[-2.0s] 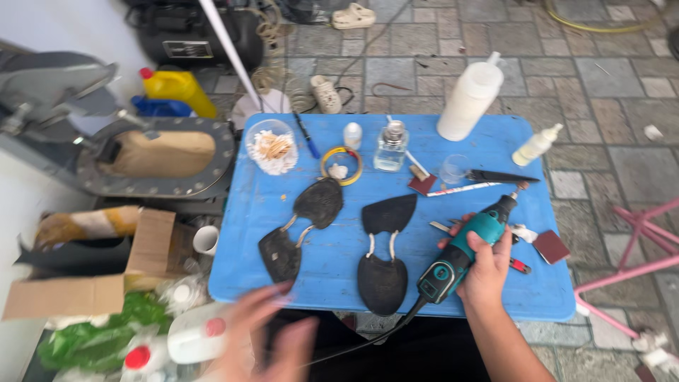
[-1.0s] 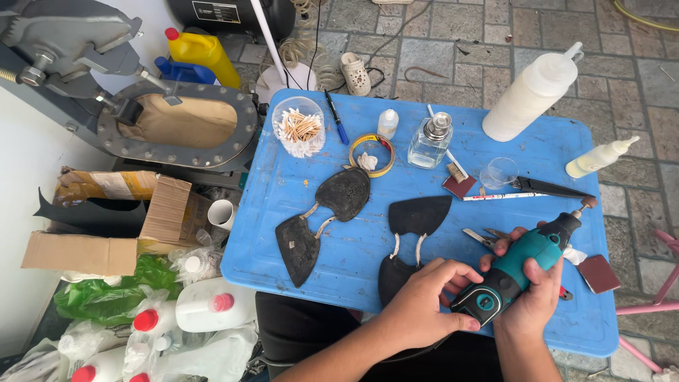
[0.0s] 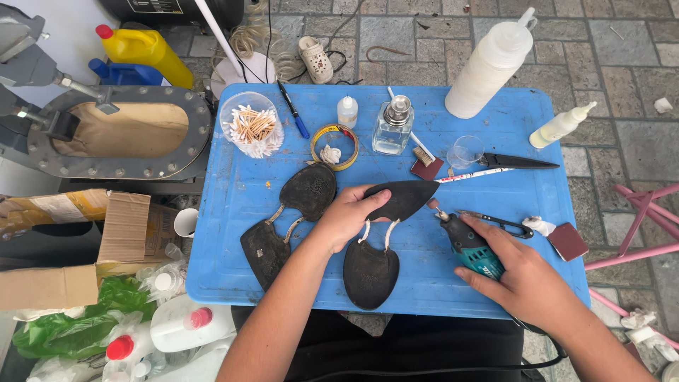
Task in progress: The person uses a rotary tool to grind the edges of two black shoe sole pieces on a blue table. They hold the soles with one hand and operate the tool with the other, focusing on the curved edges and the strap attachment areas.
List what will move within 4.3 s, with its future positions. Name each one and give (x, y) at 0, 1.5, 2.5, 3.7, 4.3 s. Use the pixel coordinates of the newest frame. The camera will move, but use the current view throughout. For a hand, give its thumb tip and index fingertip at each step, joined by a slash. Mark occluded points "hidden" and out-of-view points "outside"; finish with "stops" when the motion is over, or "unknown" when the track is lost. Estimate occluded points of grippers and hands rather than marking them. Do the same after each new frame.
teal and black rotary tool: (480, 258) (454, 262) (455, 261) (456, 257) (447, 263)
right hand: (459, 275)/(464, 216) (440, 274)/(433, 215) (440, 274)/(433, 216) (441, 274)/(434, 214) (435, 276)/(427, 218)

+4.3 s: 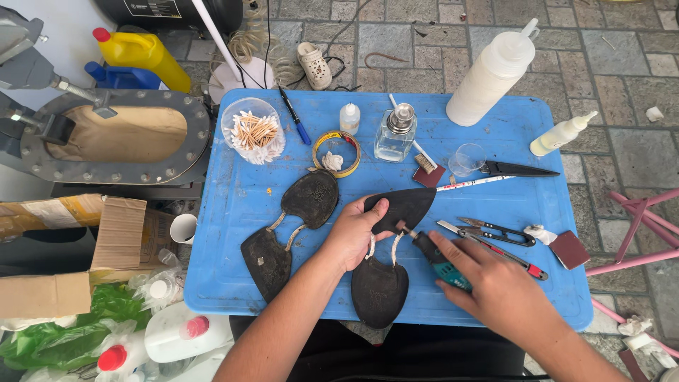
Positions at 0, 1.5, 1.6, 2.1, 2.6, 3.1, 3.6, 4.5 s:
right hand: (438, 285)/(430, 226) (439, 288)/(428, 228) (442, 283)/(434, 224) (441, 292)/(429, 234) (443, 291)/(429, 233) (444, 292)/(431, 233) stops

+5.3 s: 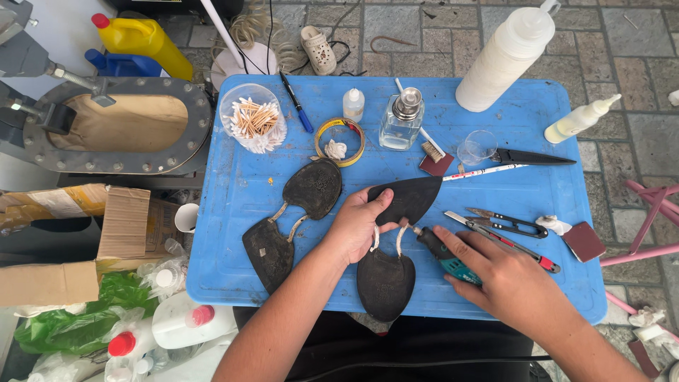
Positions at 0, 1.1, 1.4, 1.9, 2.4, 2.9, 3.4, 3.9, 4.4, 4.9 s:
teal and black rotary tool: (455, 266) (462, 261) (461, 260) (457, 266) (462, 268) (459, 268) (475, 263) (496, 262) (496, 262) (486, 263)
left hand: (389, 190)/(399, 192) (388, 191)/(397, 194) (388, 192)/(398, 193) (387, 193)/(397, 194) (386, 194)/(395, 195) (387, 190)/(398, 192) (398, 192)/(408, 193) (449, 311)/(447, 305) outside outside/(498, 329)
right hand: (452, 283)/(435, 223) (447, 274)/(442, 214) (449, 276)/(442, 214) (449, 279)/(437, 221) (452, 277)/(445, 222) (454, 278)/(441, 222) (460, 280)/(453, 217) (475, 281)/(485, 220) (492, 257)/(467, 223) (488, 253)/(463, 218)

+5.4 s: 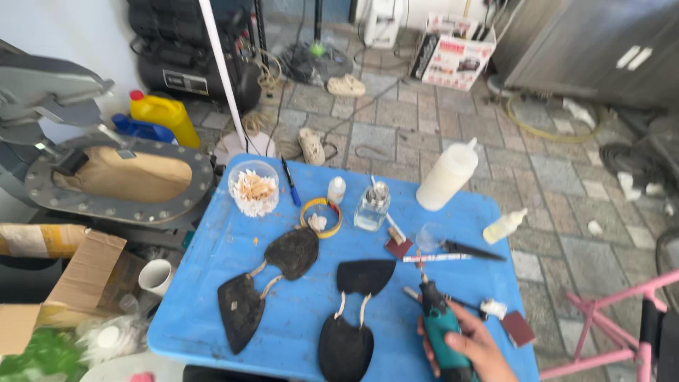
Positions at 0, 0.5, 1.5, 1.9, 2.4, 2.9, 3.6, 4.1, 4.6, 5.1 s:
teal and black rotary tool: (443, 331) (442, 346) (422, 320) (417, 327) (413, 331) (410, 331) (414, 324) (412, 327) (413, 325) (414, 320)
black two-part shoe sole with white links: (363, 279) (363, 279) (375, 271) stops
left hand: (444, 318)/(457, 285) (346, 268)/(336, 249) (360, 257)/(372, 263) stops
right hand: (452, 338)/(428, 305) (432, 338)/(422, 299) (408, 337)/(411, 279) (406, 341)/(407, 286) (403, 344)/(403, 288) (400, 348)/(398, 291) (401, 342)/(400, 286) (402, 344)/(399, 287) (402, 341)/(400, 289) (399, 335)/(402, 279)

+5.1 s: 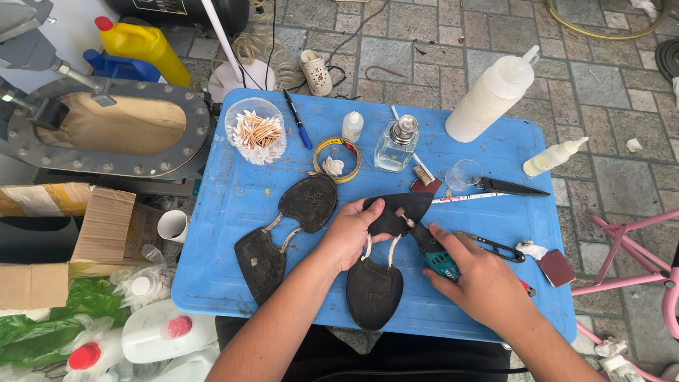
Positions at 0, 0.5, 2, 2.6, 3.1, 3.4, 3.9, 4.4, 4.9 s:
teal and black rotary tool: (441, 262) (439, 266) (448, 261) (446, 260) (440, 273) (460, 274) (477, 291) (471, 279) (459, 276)
black two-part shoe sole with white links: (395, 213) (395, 212) (394, 214) (393, 214) (394, 213) (392, 207) (369, 208) (362, 209) (367, 225)
left hand: (380, 200)/(393, 205) (380, 199)/(391, 204) (377, 202)/(387, 205) (378, 202)/(390, 204) (378, 201)/(390, 205) (384, 204)/(383, 193) (355, 212)/(359, 208) (363, 214)/(351, 194) (371, 227)/(377, 223)
right hand: (426, 277)/(428, 221) (427, 282)/(424, 227) (434, 275)/(438, 221) (436, 277)/(434, 224) (431, 287)/(424, 235) (440, 291)/(450, 234) (455, 310)/(457, 250) (451, 301)/(452, 243) (439, 302)/(433, 244)

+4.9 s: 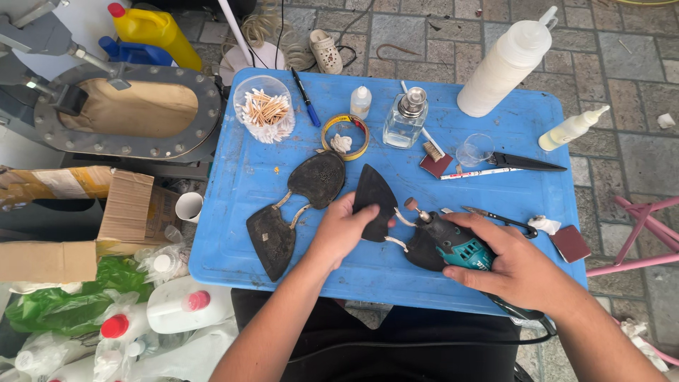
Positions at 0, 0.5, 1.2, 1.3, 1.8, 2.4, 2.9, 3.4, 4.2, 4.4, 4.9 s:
teal and black rotary tool: (468, 251) (460, 250) (452, 247) (451, 247) (450, 252) (450, 252) (450, 254) (450, 255) (451, 249) stops
left hand: (380, 205)/(386, 202) (380, 177)/(381, 188) (381, 183)/(380, 190) (382, 184)/(380, 193) (381, 185)/(378, 195) (381, 184)/(377, 195) (382, 185)/(378, 196) (381, 184)/(379, 195) (380, 183)/(380, 191) (385, 184)/(381, 193) (386, 179)/(375, 194)
right hand: (447, 276)/(442, 220) (438, 271)/(432, 214) (435, 269)/(432, 211) (435, 269)/(431, 210) (434, 273)/(430, 216) (436, 272)/(429, 214) (435, 273)/(430, 217) (435, 275)/(430, 219) (436, 269)/(433, 210) (439, 270)/(433, 210) (437, 271)/(428, 214)

